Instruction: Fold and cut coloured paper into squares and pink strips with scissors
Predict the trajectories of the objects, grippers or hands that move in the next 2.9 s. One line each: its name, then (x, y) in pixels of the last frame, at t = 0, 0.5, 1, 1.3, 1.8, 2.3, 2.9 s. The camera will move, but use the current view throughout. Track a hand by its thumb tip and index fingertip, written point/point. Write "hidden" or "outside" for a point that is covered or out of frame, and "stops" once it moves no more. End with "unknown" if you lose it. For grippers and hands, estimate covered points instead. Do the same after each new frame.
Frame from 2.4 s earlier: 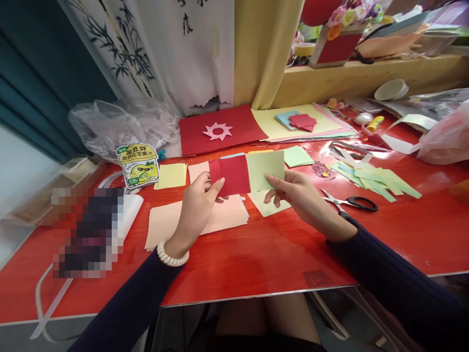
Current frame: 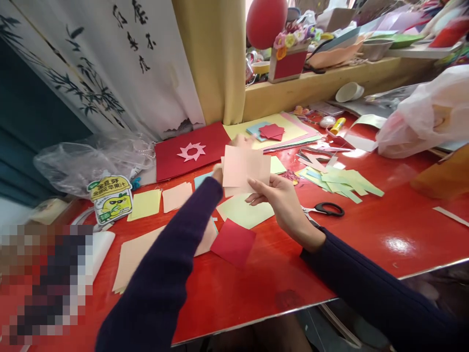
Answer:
pink paper squares: (245, 169) (234, 178) (231, 180) (233, 183) (223, 187) (177, 195) (172, 200)
right hand: (250, 179)/(250, 183) (243, 185)/(241, 187) (242, 186)/(241, 186) (250, 174)/(235, 180) (237, 192)/(234, 187) (237, 194)/(235, 196) (257, 203)/(259, 190)

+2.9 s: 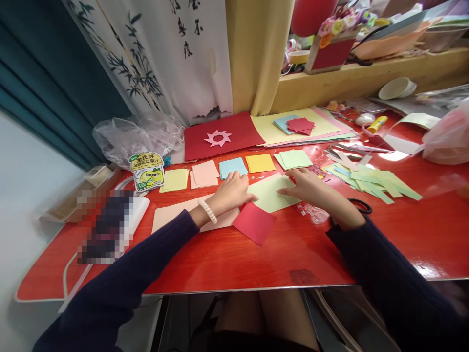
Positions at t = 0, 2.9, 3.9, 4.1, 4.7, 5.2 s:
red paper square: (254, 223) (254, 223) (248, 177) (249, 178) (250, 182) (249, 177)
light green rectangular paper sheet: (273, 193) (264, 172) (267, 178) (268, 174) (267, 177) (267, 173)
left hand: (258, 198)/(249, 190) (246, 181)/(251, 172) (241, 172)/(234, 169) unknown
right hand: (279, 190)/(281, 179) (282, 172)/(274, 165) (278, 177)/(273, 173) (280, 175)/(273, 170) (280, 180)/(273, 176) (289, 172)/(280, 169)

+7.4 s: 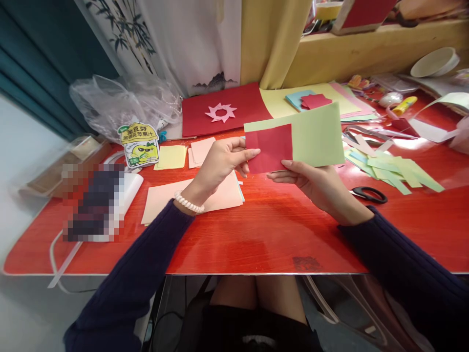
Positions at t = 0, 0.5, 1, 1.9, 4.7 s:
red paper square: (269, 149) (270, 149) (269, 149) (268, 149) (212, 154)
light green rectangular paper sheet: (298, 137) (298, 137) (297, 137) (297, 136) (239, 139)
left hand: (263, 151)/(253, 156) (263, 152)/(256, 155) (262, 152)/(254, 156) (278, 161)/(270, 168) (220, 159)/(225, 158)

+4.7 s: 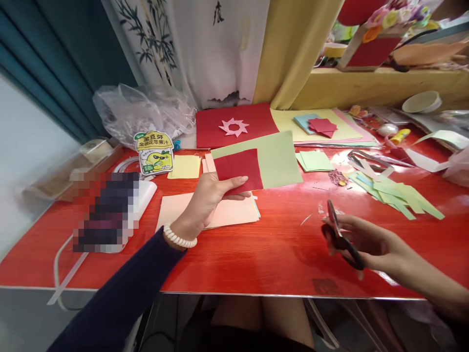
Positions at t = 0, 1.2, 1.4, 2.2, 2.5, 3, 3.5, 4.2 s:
light green rectangular paper sheet: (268, 158) (259, 149) (259, 150) (258, 150) (257, 149) (255, 148) (258, 154) (264, 161)
left hand: (249, 176)/(250, 174) (245, 173)/(245, 176) (246, 173)/(246, 176) (244, 171)/(245, 179) (243, 171)/(245, 180) (244, 172)/(246, 183) (247, 178)/(249, 184) (253, 182)/(255, 199)

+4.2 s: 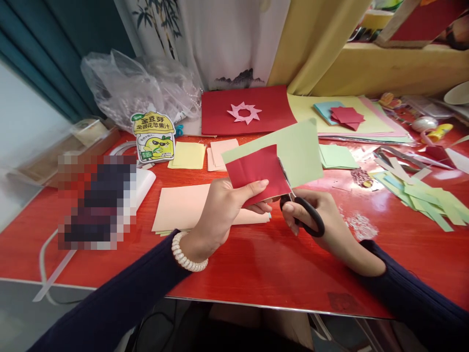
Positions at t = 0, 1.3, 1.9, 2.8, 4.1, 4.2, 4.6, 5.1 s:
red paper square: (257, 172) (260, 179) (260, 181) (262, 185) (274, 202) (276, 209) (277, 195) (265, 182)
light green rectangular paper sheet: (287, 153) (287, 158) (288, 158) (289, 162) (280, 176) (282, 182) (298, 172) (292, 168)
black-handled scissors: (295, 200) (293, 199) (293, 198) (294, 196) (324, 173) (323, 175) (326, 175) (321, 177)
left hand: (270, 179)/(271, 200) (273, 186)/(273, 200) (274, 189)/(273, 201) (276, 193)/(279, 205) (284, 216)/(284, 213) (283, 224)/(284, 221) (279, 202)/(280, 197) (279, 190)/(277, 193)
right hand: (276, 205)/(287, 219) (276, 201)/(293, 222) (277, 199)/(295, 223) (279, 196)/(295, 221) (302, 180)/(296, 185) (295, 194)/(295, 184) (294, 191)/(302, 180) (294, 186)/(295, 178)

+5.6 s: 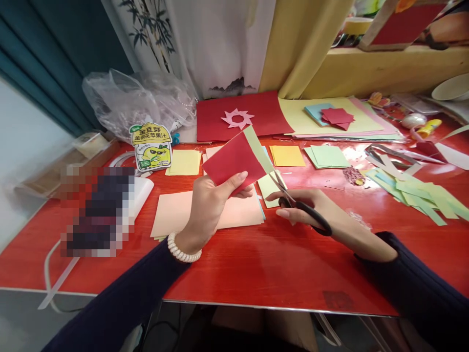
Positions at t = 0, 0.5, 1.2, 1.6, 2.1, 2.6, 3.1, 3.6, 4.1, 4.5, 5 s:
red paper square: (234, 164) (243, 171) (242, 170) (242, 170) (241, 171) (242, 172) (243, 175) (244, 175) (248, 181) (250, 184) (251, 184)
light green rectangular paper sheet: (258, 150) (268, 159) (267, 159) (267, 158) (266, 160) (266, 160) (265, 163) (267, 164) (269, 169) stops
left hand: (249, 172)/(249, 181) (257, 179)/(257, 185) (255, 179)/(257, 190) (255, 180)/(257, 191) (255, 180)/(256, 190) (254, 180)/(256, 189) (257, 182)/(257, 193) (258, 184)/(258, 196) (261, 187)/(261, 200) (262, 190)/(262, 203) (263, 191)/(262, 205)
right hand: (272, 214)/(269, 207) (271, 215)/(267, 209) (270, 213)/(270, 216) (269, 212)/(271, 216) (269, 211)/(269, 215) (270, 213)/(290, 225) (267, 209)/(282, 221) (268, 209)/(274, 191) (268, 207)/(271, 178) (269, 206)/(270, 178) (269, 206)/(267, 182)

